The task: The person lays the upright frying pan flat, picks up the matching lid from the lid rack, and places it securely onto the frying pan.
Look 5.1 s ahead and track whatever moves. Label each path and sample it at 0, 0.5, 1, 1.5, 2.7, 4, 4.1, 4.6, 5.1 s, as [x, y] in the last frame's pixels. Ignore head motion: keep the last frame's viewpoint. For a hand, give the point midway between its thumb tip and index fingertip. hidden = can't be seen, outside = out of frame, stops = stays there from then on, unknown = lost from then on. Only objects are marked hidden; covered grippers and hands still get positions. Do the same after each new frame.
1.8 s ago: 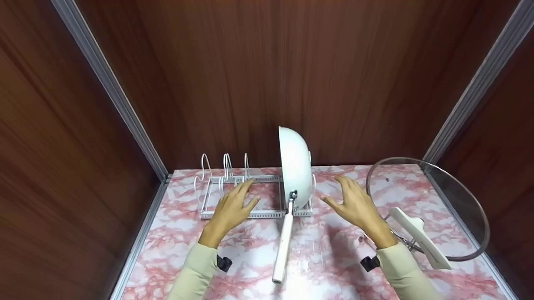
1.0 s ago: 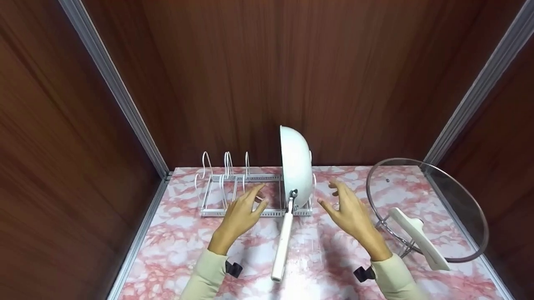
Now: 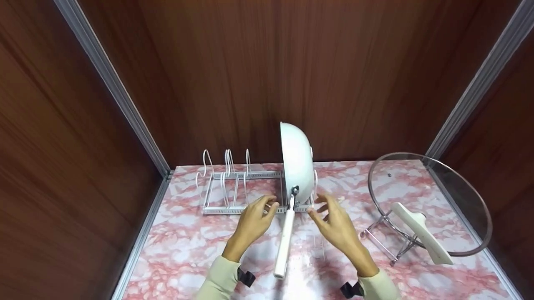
left hand: [282, 198] [285, 203] [289, 206] [296, 212] [303, 211] [304, 215] stops
right hand: [316, 198] [307, 211] [297, 219] [289, 225] [281, 237] [278, 243] stops

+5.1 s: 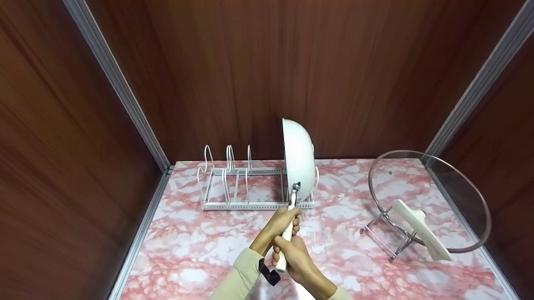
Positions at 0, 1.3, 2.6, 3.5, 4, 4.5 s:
white frying pan with dark interior: [299, 162] [298, 158] [298, 156] [301, 143] [302, 139] [302, 136]
left hand: [304, 213] [304, 211] [304, 209] [305, 199] stops

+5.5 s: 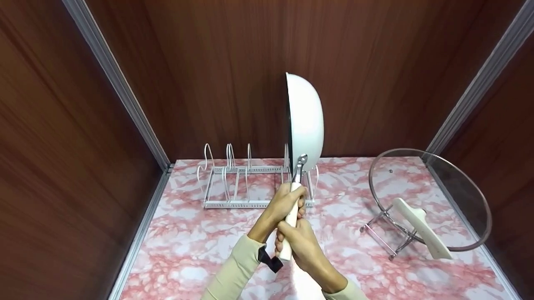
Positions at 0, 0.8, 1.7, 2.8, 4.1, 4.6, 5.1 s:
white frying pan with dark interior: [305, 125] [304, 120] [300, 123] [296, 128] [299, 133] [299, 135] [298, 141]
left hand: [309, 191] [309, 191] [310, 192] [307, 194] [306, 197] [302, 198] [295, 203]
right hand: [283, 228] [283, 228] [285, 228] [284, 228] [279, 229] [273, 230] [300, 212]

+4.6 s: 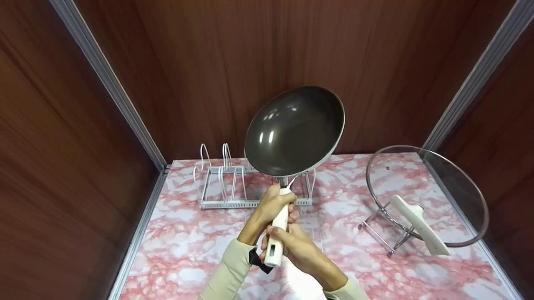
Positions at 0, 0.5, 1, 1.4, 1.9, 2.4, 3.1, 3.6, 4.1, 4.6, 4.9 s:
white frying pan with dark interior: [295, 133] [294, 140] [294, 145] [296, 148] [300, 156] [309, 163] [314, 168] [316, 170] [321, 171] [323, 173] [324, 175]
left hand: [299, 197] [292, 202] [287, 207] [284, 209] [282, 217] [282, 222] [284, 222] [285, 223] [284, 224] [283, 226] [281, 229]
right hand: [270, 230] [298, 211] [344, 167] [351, 148] [353, 140] [353, 141] [357, 159] [361, 161] [368, 165] [372, 167] [373, 167]

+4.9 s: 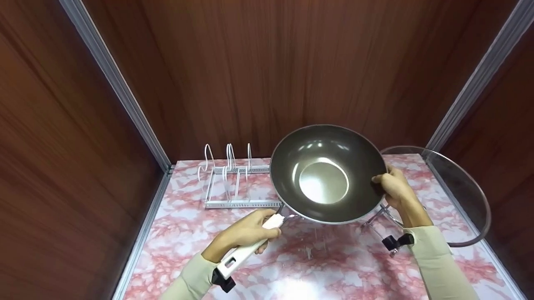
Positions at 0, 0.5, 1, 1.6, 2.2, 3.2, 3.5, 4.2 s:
white frying pan with dark interior: [327, 175] [327, 179] [331, 184] [331, 186] [329, 189] [326, 197] [326, 199] [325, 208]
left hand: [285, 228] [284, 231] [283, 236] [273, 229] [260, 229] [248, 224] [247, 224] [244, 227]
right hand: [376, 168] [375, 172] [376, 174] [378, 178] [377, 185] [376, 201] [375, 202] [375, 206]

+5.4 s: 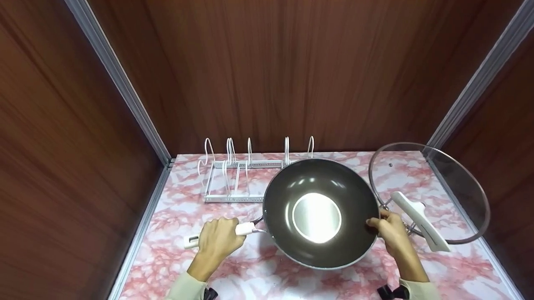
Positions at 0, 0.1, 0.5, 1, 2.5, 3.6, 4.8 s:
white frying pan with dark interior: [320, 214] [320, 215] [319, 220] [318, 225] [311, 236] stops
left hand: [238, 229] [238, 230] [238, 234] [237, 237] [235, 245] stops
right hand: [369, 216] [368, 218] [367, 223] [365, 229] [359, 239] stops

